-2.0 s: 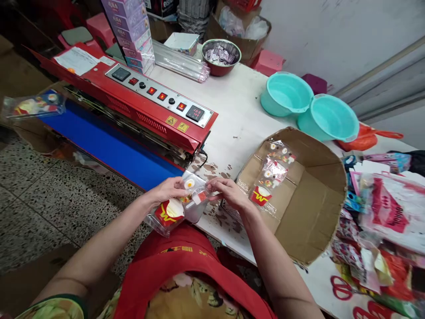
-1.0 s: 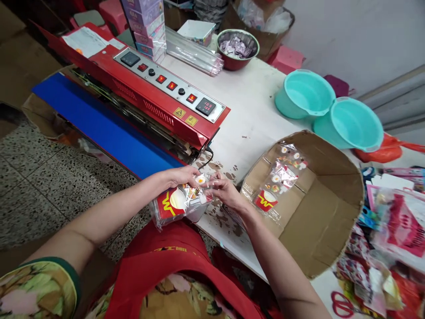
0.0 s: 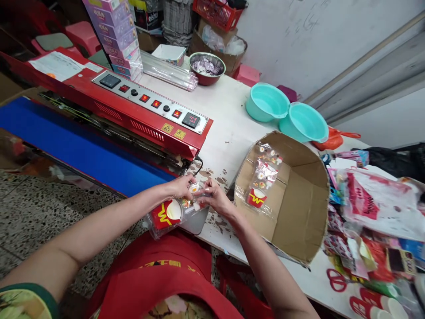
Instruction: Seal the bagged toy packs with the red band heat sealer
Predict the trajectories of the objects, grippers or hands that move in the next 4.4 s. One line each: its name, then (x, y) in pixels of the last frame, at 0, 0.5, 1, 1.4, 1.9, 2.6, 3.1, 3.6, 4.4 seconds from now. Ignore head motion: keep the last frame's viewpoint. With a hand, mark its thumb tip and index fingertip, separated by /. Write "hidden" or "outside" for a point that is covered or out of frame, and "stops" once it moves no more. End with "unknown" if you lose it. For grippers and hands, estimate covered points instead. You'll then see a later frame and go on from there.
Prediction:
bagged fries toy pack: (175, 209) (173, 214) (174, 214) (173, 215) (172, 211) (179, 213) (162, 198) (110, 165) (110, 165)
bagged fries toy pack: (261, 186) (261, 186) (261, 186) (261, 186) (261, 186) (261, 186) (261, 186) (269, 183) (206, 208)
left hand: (193, 201)/(196, 185) (191, 206)/(196, 184) (191, 207)/(192, 185) (190, 205)/(192, 184) (187, 202)/(186, 188) (184, 166)/(180, 174) (166, 167)/(161, 165) unknown
right hand: (195, 200)/(194, 195) (196, 201)/(196, 200) (193, 203)/(192, 199) (198, 198)/(200, 195) (202, 196)/(209, 200) (198, 180)/(203, 183) (203, 162)/(206, 165) (253, 189)/(280, 187) (219, 179)/(220, 182)

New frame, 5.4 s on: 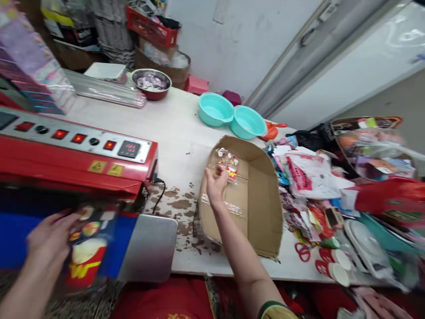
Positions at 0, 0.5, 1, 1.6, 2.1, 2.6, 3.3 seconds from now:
bagged fries toy pack: (228, 167) (234, 166) (187, 243) (127, 274) (109, 249) (49, 242) outside
bagged fries toy pack: hidden hidden (223, 167) (223, 167) (223, 167) (226, 163) (177, 245)
right hand: (205, 170)/(216, 166) (224, 180)/(246, 170) (198, 207)/(201, 191) (159, 214)/(163, 211) (165, 183)/(171, 178) (221, 175)/(239, 167) (195, 207)/(198, 208)

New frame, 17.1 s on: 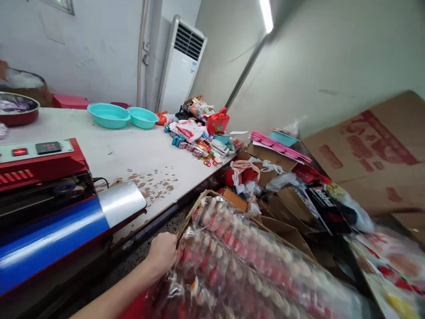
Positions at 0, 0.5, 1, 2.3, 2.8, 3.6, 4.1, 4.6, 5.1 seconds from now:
cardboard box full of toy packs: (252, 270) (215, 176) (181, 168) (172, 145) (172, 145) (165, 146) stops
bagged fries toy pack: hidden hidden hidden (178, 151) (146, 179) (118, 202) (129, 197) (120, 202) (116, 210)
left hand: (173, 247)/(172, 250) (189, 216)/(187, 218) (191, 194)/(193, 194) (169, 147)/(162, 142) (143, 176)/(139, 179) (113, 198)/(111, 203) (125, 198)/(125, 200) (90, 219)/(84, 225) (30, 270)/(21, 280)

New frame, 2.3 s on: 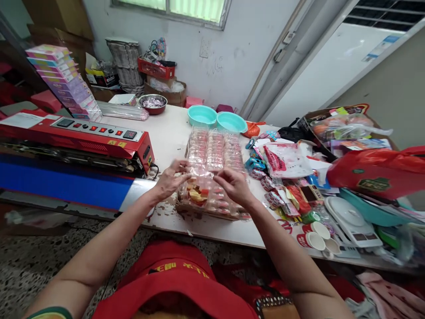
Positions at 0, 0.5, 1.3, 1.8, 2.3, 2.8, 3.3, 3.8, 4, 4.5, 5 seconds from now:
bagged fries toy pack: (198, 188) (139, 196) (124, 196) (129, 199) stops
left hand: (189, 177)/(188, 165) (137, 192)/(142, 190) (119, 191)/(125, 192) (124, 197)/(129, 198) (108, 194)/(107, 194) (77, 199)/(75, 200) (132, 208)/(137, 190) stops
right hand: (214, 177)/(216, 182) (180, 169)/(181, 175) (183, 194)/(179, 196) (151, 185)/(154, 187) (151, 186)/(157, 189) (158, 188)/(166, 187) (155, 185)/(155, 183) (157, 184)/(157, 186) (155, 185)/(157, 182) (146, 199)/(150, 194) (157, 196)/(160, 192)

